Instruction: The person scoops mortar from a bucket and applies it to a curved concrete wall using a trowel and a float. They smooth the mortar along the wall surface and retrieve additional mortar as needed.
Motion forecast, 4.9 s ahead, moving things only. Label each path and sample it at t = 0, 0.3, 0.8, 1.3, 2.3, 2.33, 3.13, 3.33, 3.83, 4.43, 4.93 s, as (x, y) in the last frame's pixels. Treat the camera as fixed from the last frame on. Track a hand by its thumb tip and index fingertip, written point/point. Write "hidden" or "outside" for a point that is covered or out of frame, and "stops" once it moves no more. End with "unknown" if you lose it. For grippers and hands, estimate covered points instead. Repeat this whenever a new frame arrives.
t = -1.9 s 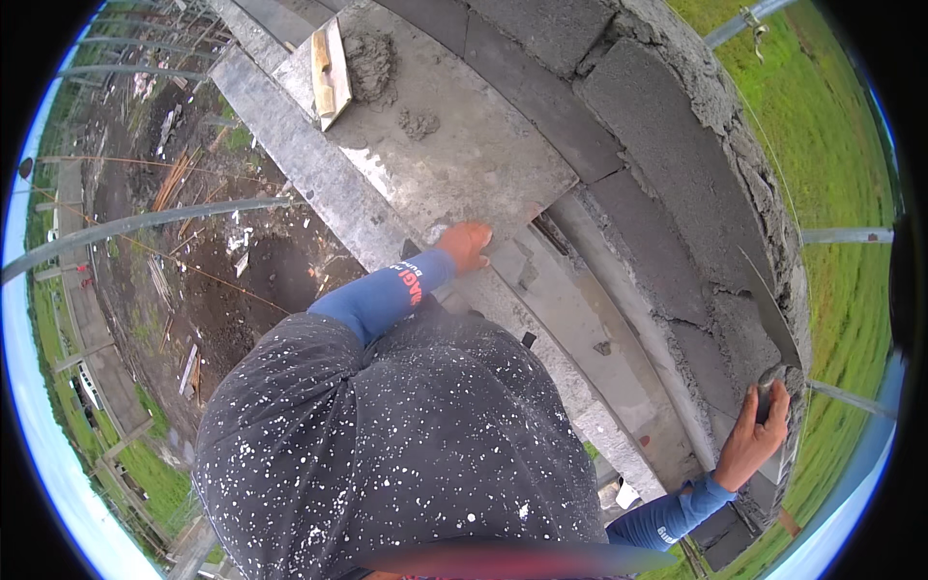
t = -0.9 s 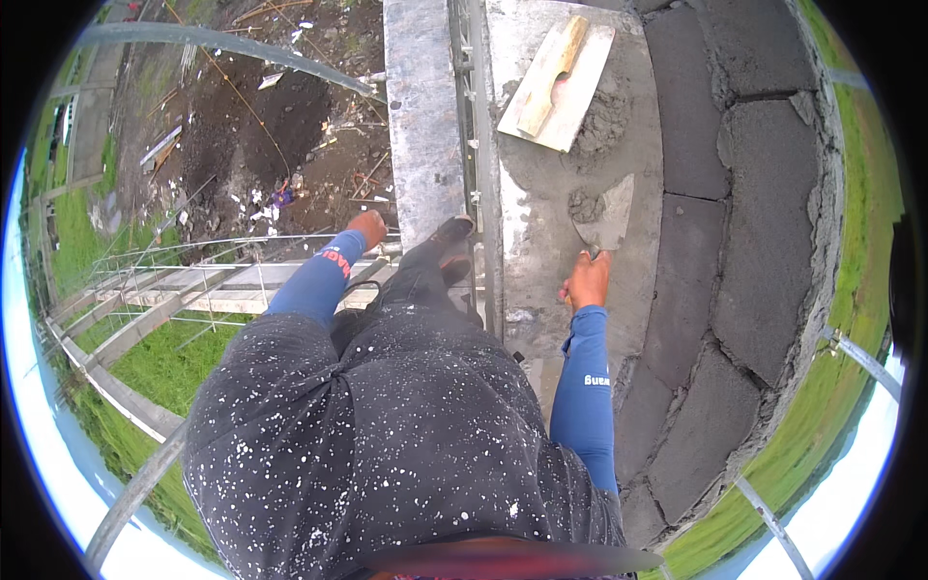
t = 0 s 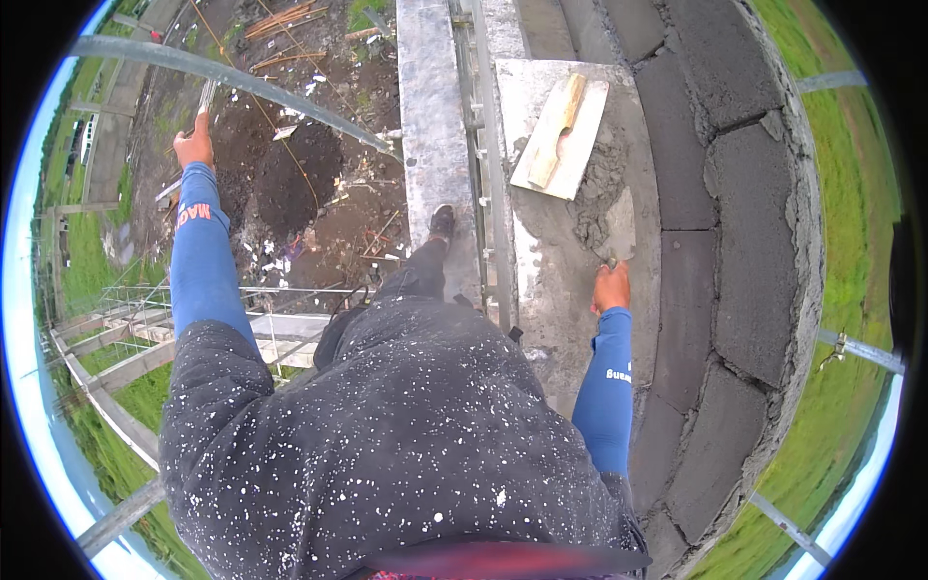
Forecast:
steel trowel with yellow handle: (619, 235) (612, 228) (571, 201) stops
left hand: (204, 108)/(182, 136) (145, 47)/(124, 71) (132, 45)/(125, 64) (133, 53)/(121, 70) (124, 85)/(117, 96) (125, 85)/(117, 97) (122, 88)/(118, 102) (120, 100)/(114, 119) stops
right hand: (603, 267)/(613, 266) (615, 278)/(620, 287) (664, 210)/(671, 225) (466, 29)/(469, 32) outside outside outside outside outside outside outside

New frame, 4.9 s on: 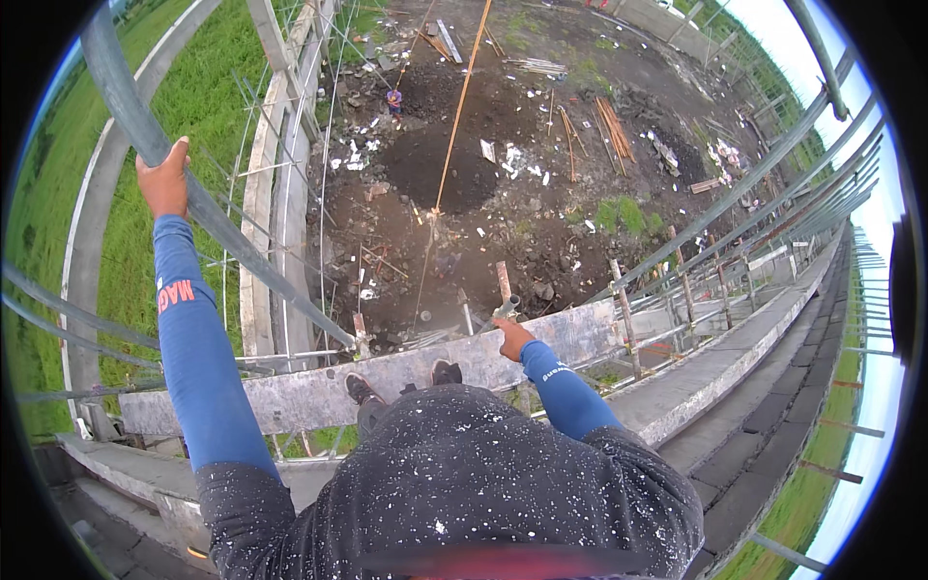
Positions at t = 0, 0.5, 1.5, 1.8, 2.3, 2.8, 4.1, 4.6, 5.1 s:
left hand: (183, 138)/(165, 142) (178, 143)/(162, 148) (180, 141)/(162, 153) (180, 141)/(162, 154) (177, 143)/(162, 155) (174, 146)/(157, 159) stops
right hand: (501, 340)/(497, 327) (515, 351)/(516, 347) (486, 341)/(489, 343) (480, 335)/(483, 339) (480, 334)/(484, 337) (497, 338)/(499, 340) (486, 348)/(488, 348) stops

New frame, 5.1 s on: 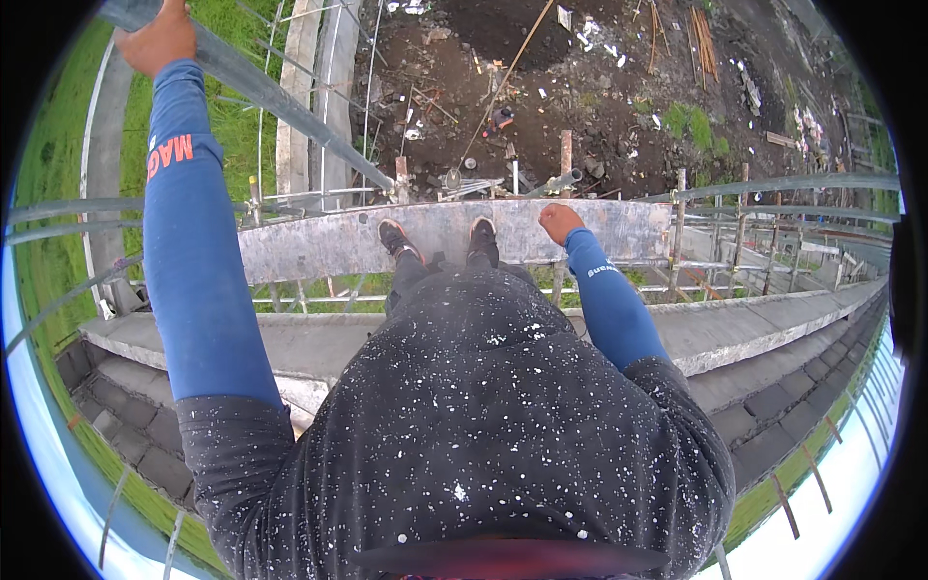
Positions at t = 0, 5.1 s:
right hand: (541, 219)/(542, 218) (516, 65)/(531, 77)

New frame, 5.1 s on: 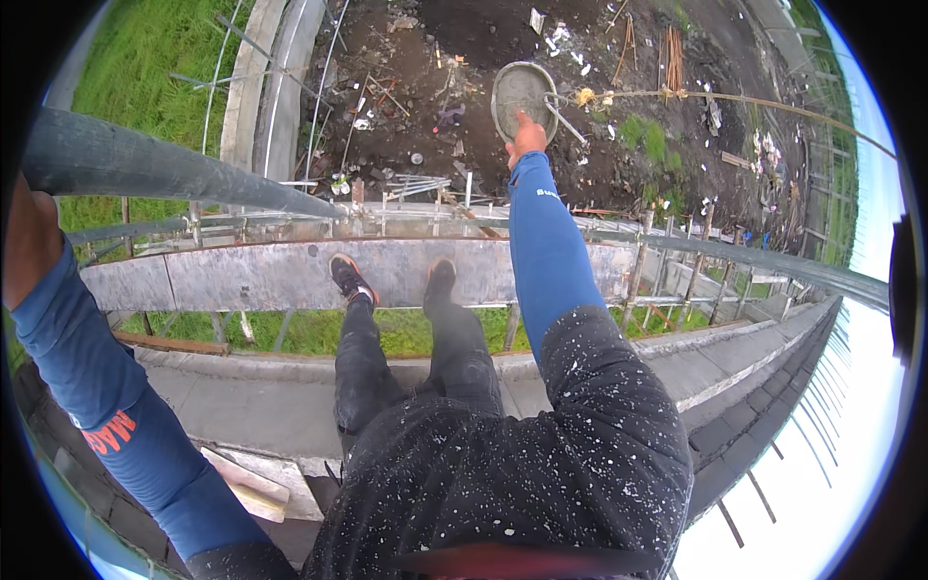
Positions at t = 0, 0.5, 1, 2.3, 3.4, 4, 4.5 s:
steel trowel with yellow handle: hidden hidden hidden (192, 499) (192, 499) (193, 471) (230, 514)
gray mortar bucket: (523, 101) (451, 184) (409, 241) (434, 331) (157, 487) (157, 494) (146, 489)
orange hoist rope with hook: (710, 96) (710, 96) (710, 96) (605, 10) hidden hidden hidden
right hand: (520, 109)/(530, 122) (469, 177)/(462, 179) (405, 235)/(405, 232) (436, 284)/(453, 303) (128, 549)/(133, 539) (130, 490)/(128, 480) (128, 492)/(123, 481)

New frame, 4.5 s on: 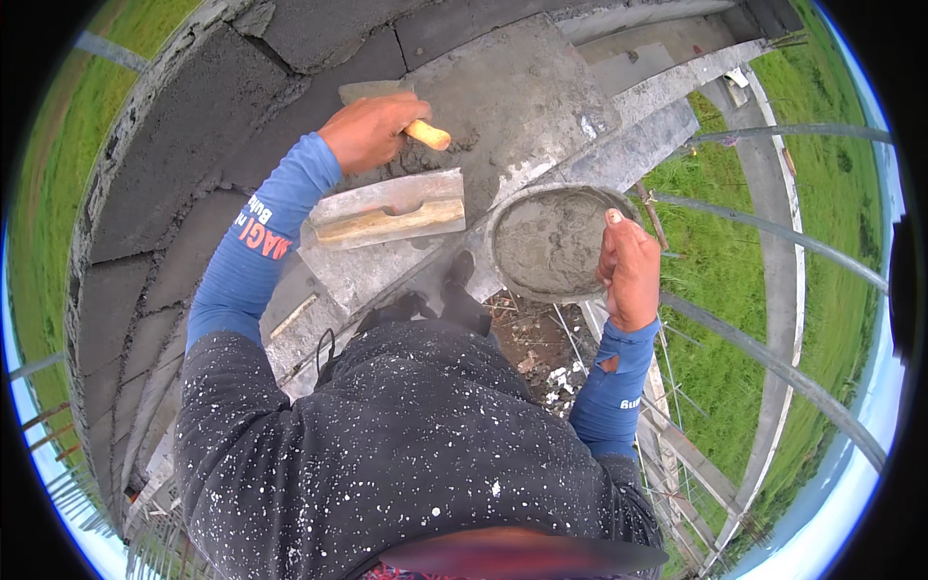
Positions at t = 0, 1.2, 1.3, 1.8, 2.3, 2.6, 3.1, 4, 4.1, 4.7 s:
steel trowel with yellow handle: (392, 113) (323, 185) (323, 185) (323, 185) (323, 185) (323, 185) (323, 185) (323, 185) (323, 185) hidden
gray mortar bucket: (561, 244) (421, 97) (441, 87) (488, 96) (616, 25) (559, 55) (566, 56) (572, 484) (565, 500) outside
left hand: (397, 131)/(416, 125) (402, 108)/(348, 116) (440, 99)/(385, 99) (450, 80)/(419, 80) outside (565, 9)/outside (566, 13)/outside (561, 244)/(581, 225) (567, 256)/(587, 239) outside
right hand: (613, 213)/(613, 251) (488, 25)/(488, 46) (492, 29)/(506, 47) (562, 69)/(557, 84) (673, 64)/(658, 49) (615, 100)/(605, 94) (621, 105)/(609, 97) (631, 493)/(609, 474) (619, 512)/(600, 492) outside

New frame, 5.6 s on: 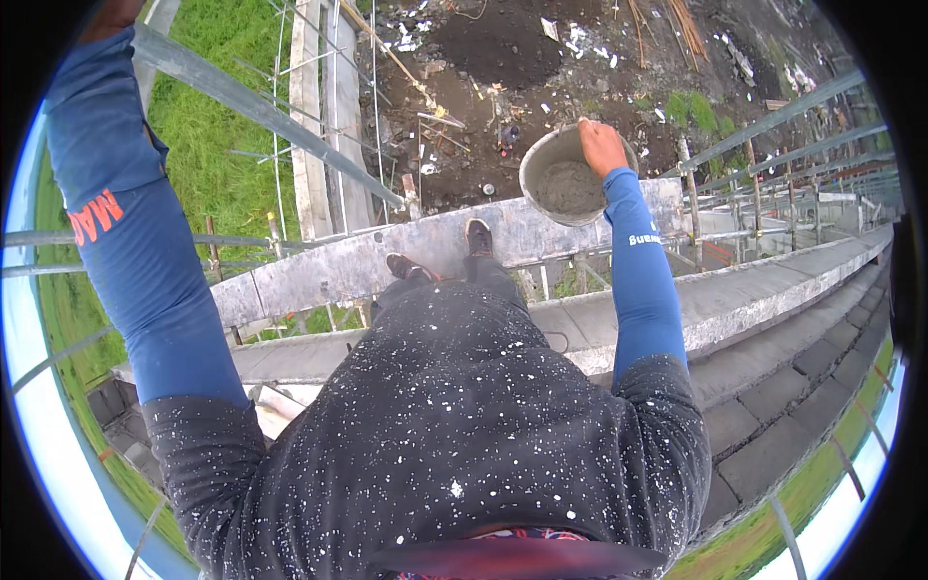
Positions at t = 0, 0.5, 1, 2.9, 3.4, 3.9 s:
gray mortar bucket: (574, 175) (517, 151) (603, 161) (451, 174) (464, 86) (512, 96)
orange hoist rope with hook: (389, 55) (429, 29) (395, 111) hidden hidden outside
right hand: (583, 118)/(582, 134) (538, 93)/(542, 104) (640, 126)/(642, 144) (427, 147)/(434, 152) (467, 61)/(476, 81) (546, 27)/(550, 30)

